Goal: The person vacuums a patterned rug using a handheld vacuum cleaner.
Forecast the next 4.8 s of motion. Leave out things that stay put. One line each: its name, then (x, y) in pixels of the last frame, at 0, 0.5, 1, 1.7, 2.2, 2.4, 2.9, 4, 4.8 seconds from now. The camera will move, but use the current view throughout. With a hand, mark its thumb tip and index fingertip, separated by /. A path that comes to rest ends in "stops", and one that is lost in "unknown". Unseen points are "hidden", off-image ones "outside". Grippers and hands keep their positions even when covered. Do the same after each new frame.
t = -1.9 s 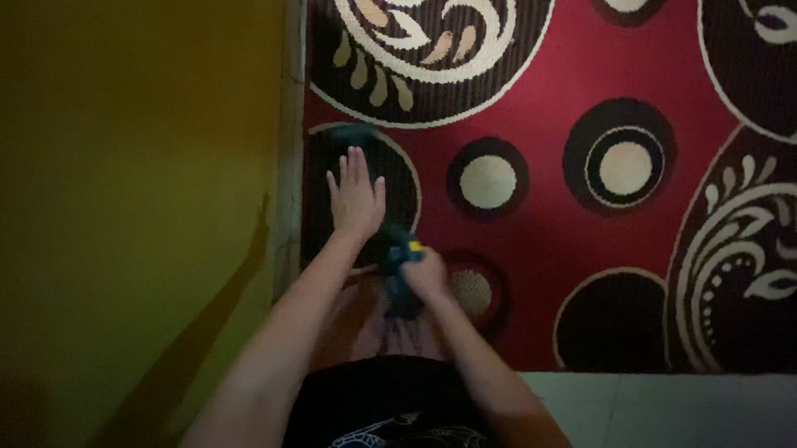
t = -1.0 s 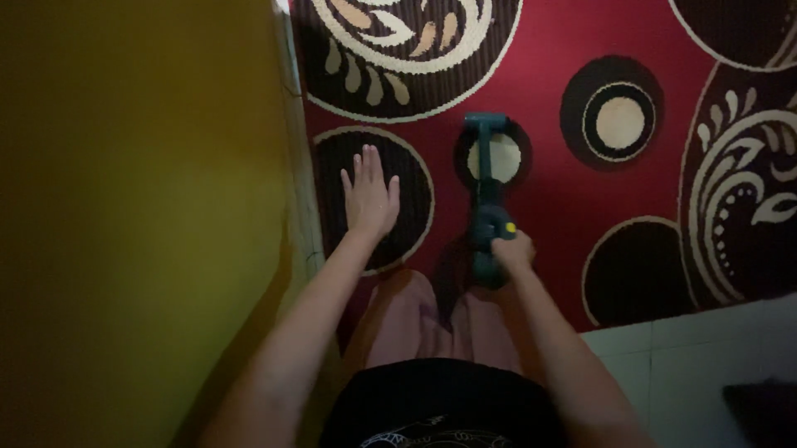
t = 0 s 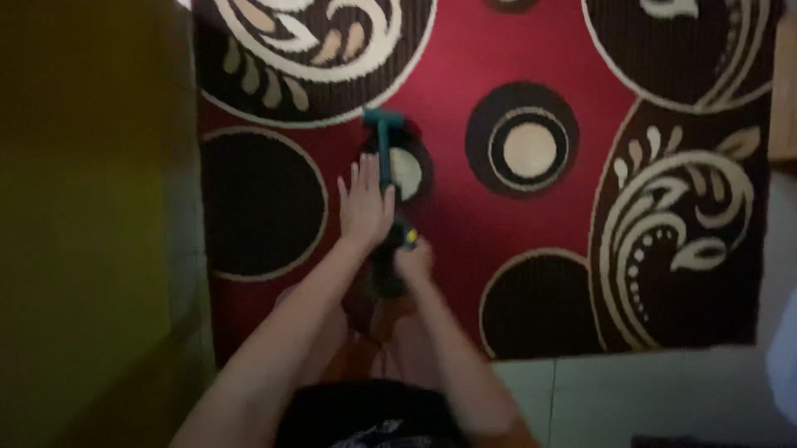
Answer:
teal handheld vacuum cleaner: (392, 229) (398, 192) (506, 170) (553, 153) (481, 138) (541, 137) (525, 113) (400, 100) (442, 42)
left hand: (389, 189)/(368, 158) (383, 166)/(359, 134) (365, 147)/(336, 116) (433, 125)/(408, 94) (418, 93)/(394, 61) (405, 86)/(379, 57) (417, 65)/(388, 35) (447, 45)/(420, 10) (460, 45)/(432, 10)
right hand: (403, 248)/(408, 239) (407, 224)/(412, 223) (496, 198)/(498, 198) (537, 177)/(542, 174) (488, 170)/(504, 167) (526, 160)/(537, 150) (524, 132)/(532, 131) (422, 109)/(428, 113) (467, 69)/(466, 68)

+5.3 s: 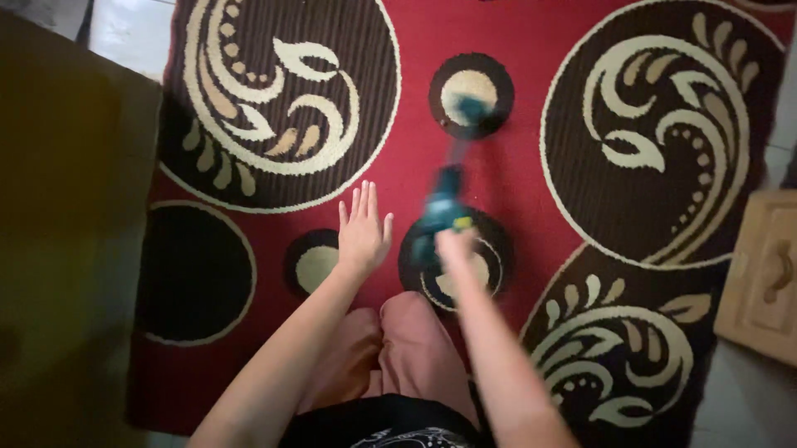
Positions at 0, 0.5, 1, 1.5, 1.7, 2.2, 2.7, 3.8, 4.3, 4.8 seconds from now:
teal handheld vacuum cleaner: (443, 208) (542, 260) (452, 249) (394, 250) (451, 242) (414, 262) (505, 270) (471, 279) (420, 239) (548, 288)
left hand: (390, 216)/(369, 184) (373, 231)/(354, 196) (394, 231)/(376, 195) (426, 258)/(404, 225) (416, 255)/(395, 220) (419, 259)/(402, 223) (397, 264)/(383, 228) (444, 295)/(431, 258) (424, 284)/(406, 249) (414, 300)/(395, 267)
right hand: (443, 226)/(446, 229) (502, 276)/(510, 276) (459, 284)/(472, 270) (415, 266)/(424, 256) (457, 268)/(466, 264) (423, 290)/(431, 284) (500, 297)/(498, 295) (486, 315)/(491, 309) (428, 268)/(436, 259) (537, 311)/(538, 312)

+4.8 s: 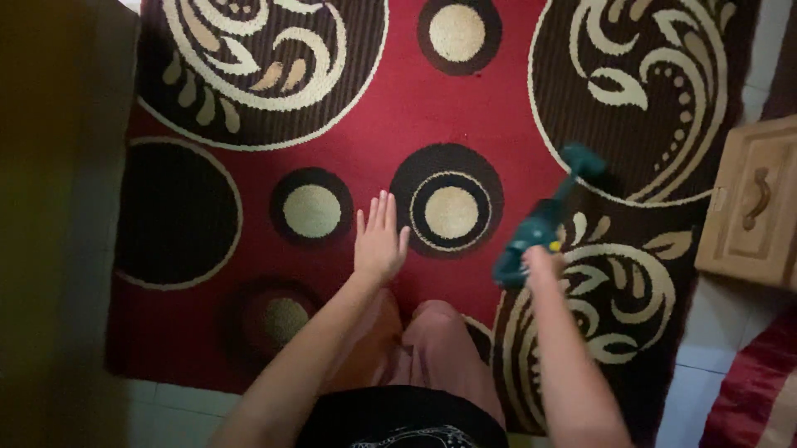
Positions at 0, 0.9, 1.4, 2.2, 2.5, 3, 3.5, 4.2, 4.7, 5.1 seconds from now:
teal handheld vacuum cleaner: (538, 228) (457, 260) (515, 277) (365, 255) (452, 261) (396, 297) (428, 306) (430, 320) (491, 306) (560, 315)
left hand: (407, 229)/(387, 195) (467, 255)/(452, 220) (451, 264)/(435, 230) (349, 249)/(325, 219) (355, 246)/(332, 216) (399, 262)/(377, 233) (429, 285)/(408, 255) (438, 300)/(424, 267) (498, 307)/(484, 272) (505, 292)/(491, 256)
right hand: (528, 251)/(529, 252) (466, 296)/(465, 289) (516, 304)/(524, 298) (375, 286)/(375, 280) (459, 289)/(457, 285) (414, 322)/(424, 308) (442, 339)/(450, 326) (441, 353)/(443, 342) (496, 336)/(508, 326) (558, 340)/(562, 334)

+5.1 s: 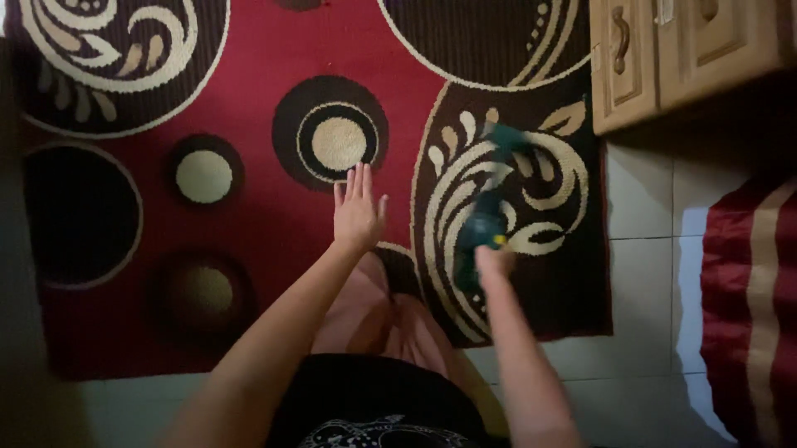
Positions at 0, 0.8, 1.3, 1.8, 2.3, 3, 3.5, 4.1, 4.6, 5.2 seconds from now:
teal handheld vacuum cleaner: (482, 224) (487, 169) (417, 158) (367, 165) (398, 135) (388, 100) (514, 34) (485, 38) (426, 44) (406, 50)
left hand: (385, 197)/(363, 165) (337, 154)/(310, 126) (380, 119)/(350, 92) (393, 105)/(366, 75) (377, 57)/(352, 27) (356, 25)/outside (386, 25)/outside (402, 16)/outside (425, 3)/outside (403, 0)/outside
right hand: (483, 248)/(491, 243) (485, 187)/(492, 186) (431, 179)/(444, 171) (388, 184)/(392, 182) (395, 158)/(407, 153) (401, 117)/(408, 119) (481, 59)/(490, 62) (494, 66)/(501, 64) (446, 73)/(451, 73) (429, 72)/(435, 69)

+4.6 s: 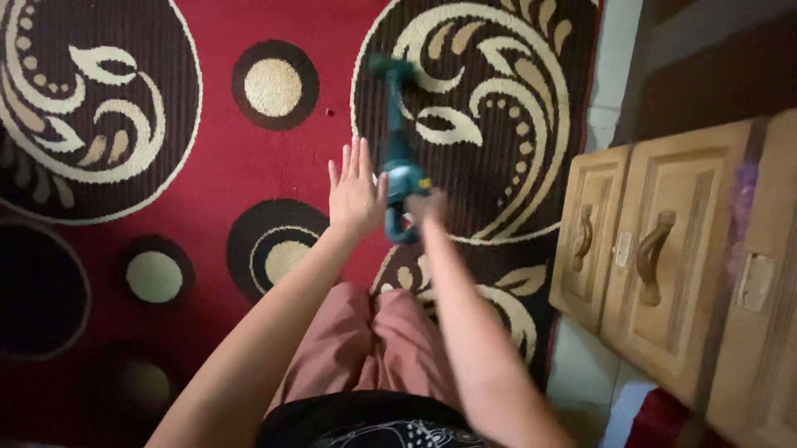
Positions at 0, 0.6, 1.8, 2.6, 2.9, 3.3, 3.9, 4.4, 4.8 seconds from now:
teal handheld vacuum cleaner: (401, 167) (379, 171) (538, 202) (440, 208) (406, 234) (436, 241) (466, 251) (486, 267) (520, 273)
left hand: (385, 176)/(359, 141) (364, 165)/(342, 130) (425, 186)/(403, 151) (385, 199)/(357, 167) (373, 203)/(345, 171) (383, 216)/(362, 182) (414, 251)/(390, 219) (417, 253)/(391, 222) (434, 251)/(417, 215)
right hand: (416, 203)/(424, 197) (398, 200)/(407, 193) (530, 229)/(539, 218) (446, 234)/(458, 230) (421, 262)/(426, 253) (442, 272)/(455, 265) (468, 279)/(486, 270) (499, 299)/(503, 291) (524, 310)/(528, 300)

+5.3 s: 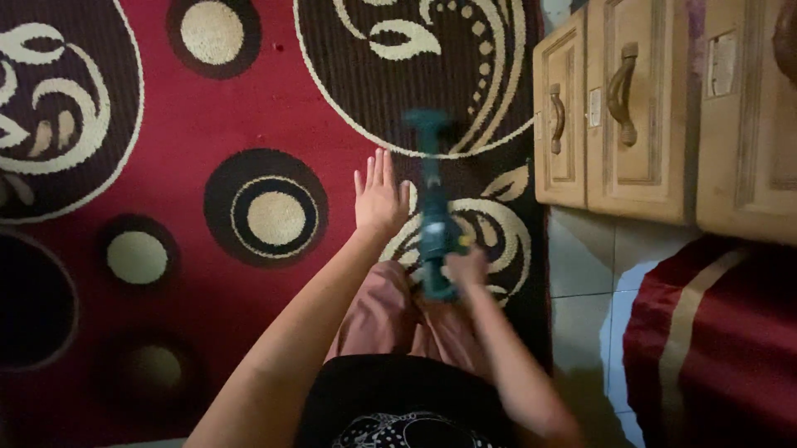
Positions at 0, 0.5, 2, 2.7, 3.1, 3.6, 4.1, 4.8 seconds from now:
teal handheld vacuum cleaner: (436, 224) (404, 255) (436, 263) (460, 268) (413, 290) (451, 286) (504, 297) (473, 322)
left hand: (406, 184)/(384, 150) (413, 214)/(385, 187) (377, 237)/(351, 209) (400, 269)/(370, 244) (401, 271)/(375, 244) (375, 285)/(352, 255) (422, 292)/(400, 262) (430, 308)/(408, 280)
right hand: (450, 260)/(456, 250) (426, 274)/(427, 269) (456, 297)/(458, 290) (475, 297)/(477, 287) (432, 321)/(435, 313) (458, 318)/(459, 311) (512, 335)/(514, 322) (490, 355)/(490, 348)

